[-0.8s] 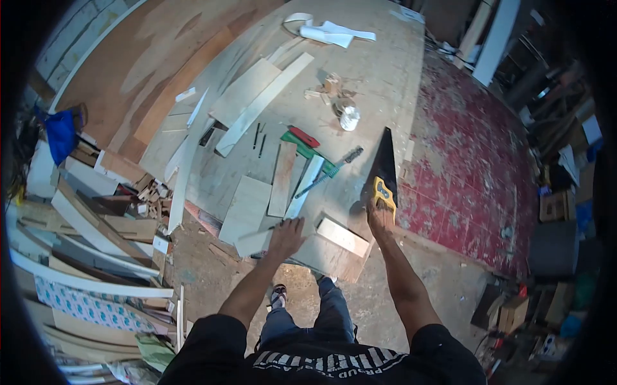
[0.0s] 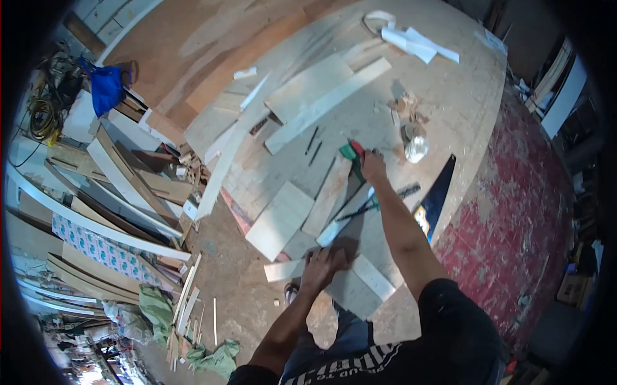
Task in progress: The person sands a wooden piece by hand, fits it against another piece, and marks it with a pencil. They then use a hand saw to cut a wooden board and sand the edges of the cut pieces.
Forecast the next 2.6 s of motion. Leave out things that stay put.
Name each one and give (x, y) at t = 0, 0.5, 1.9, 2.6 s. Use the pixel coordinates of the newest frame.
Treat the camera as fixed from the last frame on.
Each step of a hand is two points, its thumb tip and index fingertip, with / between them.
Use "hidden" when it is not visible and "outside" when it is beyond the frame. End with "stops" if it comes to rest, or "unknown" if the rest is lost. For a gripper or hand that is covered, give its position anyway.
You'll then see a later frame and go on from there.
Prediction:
pale wooden strip: (299, 268) (299, 272) (256, 269) (228, 271)
metal file with dark handle: (378, 203) (403, 225) (374, 242) (374, 242)
left hand: (333, 269)/(333, 250) (333, 275)/(329, 255) (248, 260)/(237, 235) (243, 273)/(218, 255)
right hand: (359, 159)/(365, 149) (402, 230)/(398, 209) (261, 293)/(266, 262) (353, 196)/(376, 192)

